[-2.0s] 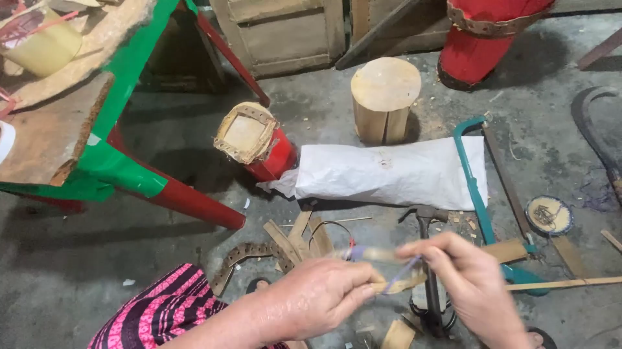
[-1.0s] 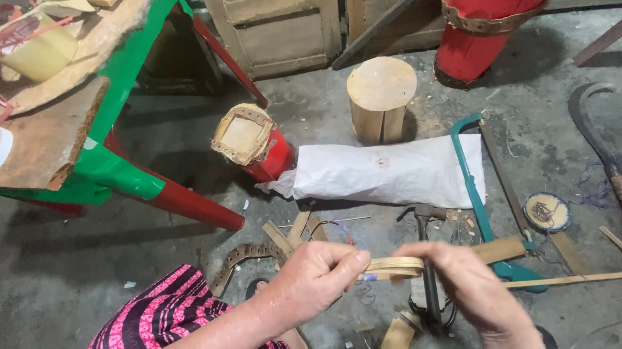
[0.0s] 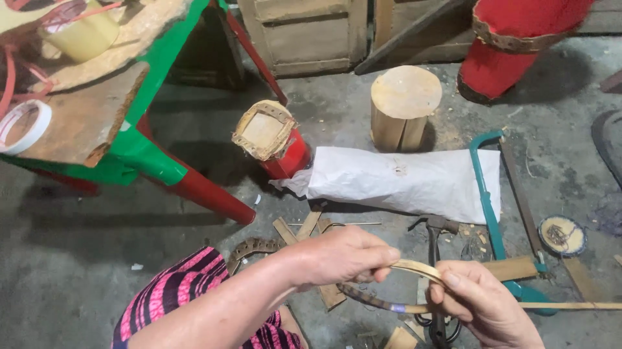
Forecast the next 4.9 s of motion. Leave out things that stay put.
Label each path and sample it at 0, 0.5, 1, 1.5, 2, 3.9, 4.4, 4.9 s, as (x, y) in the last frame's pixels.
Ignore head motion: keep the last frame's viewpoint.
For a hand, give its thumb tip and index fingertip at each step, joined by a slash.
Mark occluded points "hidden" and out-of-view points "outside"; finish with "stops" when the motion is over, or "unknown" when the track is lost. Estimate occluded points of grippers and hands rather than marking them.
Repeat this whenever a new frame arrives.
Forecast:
bamboo hoop wrapped with purple string: (389, 285) (401, 290) (389, 230) (396, 242) (422, 282) (380, 236) (405, 237) (402, 244)
left hand: (395, 255)/(378, 282) (396, 275)/(384, 302) (381, 201)/(377, 230) (378, 205)/(373, 232) (414, 250)/(406, 282) (364, 187)/(359, 220) (393, 218)/(388, 251) (396, 235)/(387, 265)
right hand: (442, 271)/(431, 296) (439, 294)/(429, 313) (437, 257)/(431, 243) (406, 265)/(397, 254) (485, 254)/(478, 251) unknown

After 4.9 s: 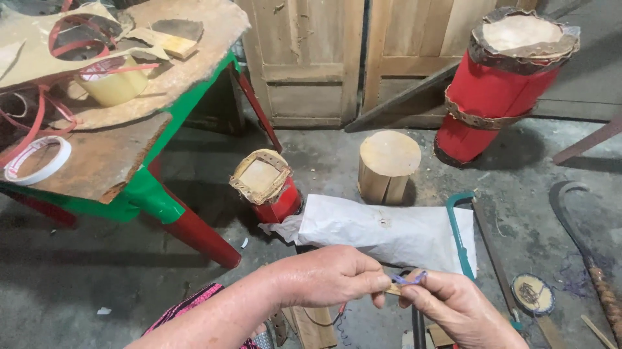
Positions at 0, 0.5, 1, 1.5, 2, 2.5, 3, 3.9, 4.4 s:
bamboo hoop wrapped with purple string: (389, 289) (384, 294) (397, 304) (391, 295) (373, 284) (373, 286) (371, 288) (367, 292) (366, 290)
left hand: (385, 280)/(377, 309) (388, 269)/(373, 300) (391, 259)/(379, 292) (388, 251)/(381, 280) (375, 247)/(381, 257) (378, 252)/(385, 252) (377, 256)/(389, 258) (375, 264)/(385, 272) (377, 262)/(387, 269)
right hand: (407, 291)/(396, 303) (435, 256)/(407, 250) (435, 247)/(427, 257) (439, 250)/(427, 260) (426, 255)/(415, 256) (420, 259)/(411, 261) (421, 258)/(411, 261) (418, 260)/(410, 264) (407, 264)/(406, 253)

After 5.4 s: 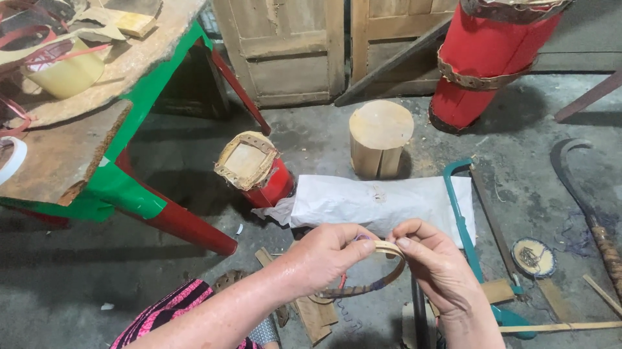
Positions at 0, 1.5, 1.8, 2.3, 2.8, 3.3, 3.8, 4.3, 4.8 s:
bamboo hoop wrapped with purple string: (360, 269) (352, 276) (345, 280) (345, 260) (360, 254) (361, 257) (394, 269) (436, 295) (419, 245)
left hand: (368, 245)/(374, 255) (356, 243)/(349, 266) (351, 250)/(346, 271) (345, 226)/(342, 249) (342, 222)/(342, 243) (348, 225)/(346, 252) (393, 247)/(396, 271) (440, 276)/(441, 296) (397, 251)/(401, 265)
right hand: (401, 240)/(397, 234) (395, 252)/(372, 270) (383, 261)/(377, 284) (388, 242)/(383, 227) (356, 252)/(371, 212) (379, 263)/(373, 261) (429, 251)/(427, 245) (455, 263)/(443, 264) (449, 255)/(444, 245)

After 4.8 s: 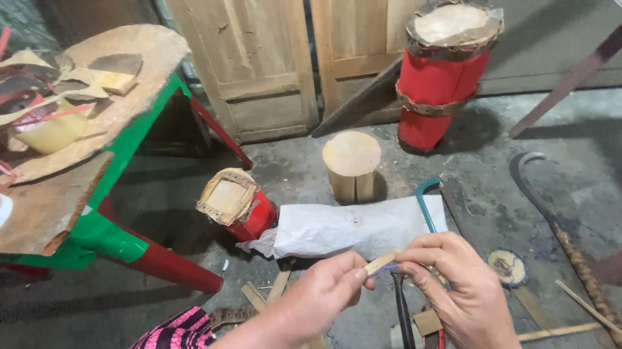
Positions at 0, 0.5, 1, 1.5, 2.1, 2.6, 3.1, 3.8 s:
bamboo hoop wrapped with purple string: (381, 267) (350, 249) (359, 249) (349, 250) (356, 258) (364, 286) (394, 327) (388, 341)
left hand: (362, 273)/(368, 287) (368, 306)/(367, 306) (374, 306)/(376, 298) (365, 310)/(367, 300) (377, 316)/(375, 312) (401, 340)/(369, 341) (379, 306)/(368, 336) (378, 297)/(365, 330)
right hand: (407, 273)/(402, 264) (462, 274)/(445, 261) (440, 297)/(413, 275) (413, 324)/(405, 316) (428, 330)/(425, 318) (435, 316)/(426, 304) (432, 303)/(420, 302) (429, 302)/(415, 314)

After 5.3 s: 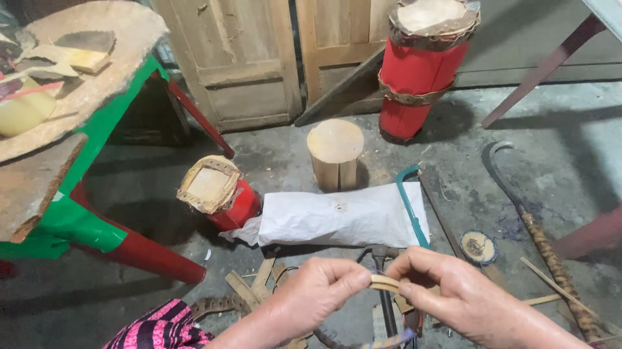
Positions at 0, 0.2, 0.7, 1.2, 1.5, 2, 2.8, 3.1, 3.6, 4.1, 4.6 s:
bamboo hoop wrapped with purple string: (371, 312) (370, 311) (374, 307) (375, 303) (373, 305) (365, 308) (362, 312) (367, 315) (366, 292) (360, 283) (374, 281)
left hand: (363, 275)/(364, 298) (370, 285)/(376, 299) (366, 291)/(364, 307) (377, 308)/(380, 298) (378, 308)/(381, 295) (379, 293)/(374, 298) (373, 302)/(367, 301) (381, 307)/(359, 311) (382, 293)/(366, 296) (356, 271)/(349, 298) (359, 275)/(352, 299)
right hand: (404, 289)/(391, 290) (407, 295)/(400, 296) (403, 304)/(407, 304) (400, 300)/(402, 304) (403, 295)/(402, 300) (395, 291)/(392, 296) (388, 291)/(387, 298) (398, 287)/(393, 291) (399, 269)/(398, 283) (406, 274)/(396, 251) (383, 291)/(382, 285)

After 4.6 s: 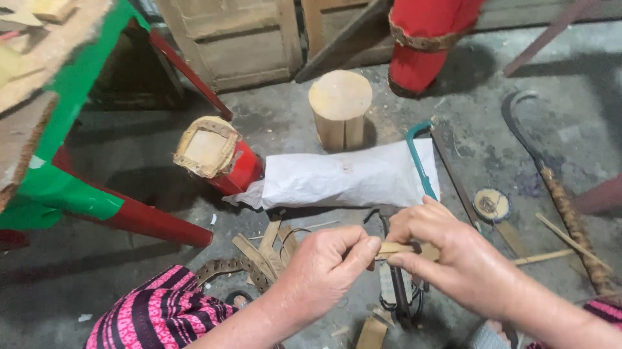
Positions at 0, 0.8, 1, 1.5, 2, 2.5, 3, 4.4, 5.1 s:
bamboo hoop wrapped with purple string: (387, 252) (403, 226) (390, 212) (398, 249) (399, 263) (411, 274) (375, 264) (257, 216) (259, 230)
left hand: (371, 246)/(363, 271) (373, 224)/(386, 230) (363, 210)/(375, 223) (374, 231)/(374, 257) (386, 251)/(392, 272) (395, 271)/(394, 271) (396, 290)/(397, 271) (244, 202)/(247, 211) (239, 218)/(243, 224)
right hand: (396, 262)/(395, 256) (405, 244)/(421, 239) (405, 239)/(412, 226) (429, 272)/(431, 242) (421, 288)/(424, 272) (440, 286)/(440, 286) (452, 297)/(442, 273) (574, 275)/(574, 269) (548, 235)/(551, 231)

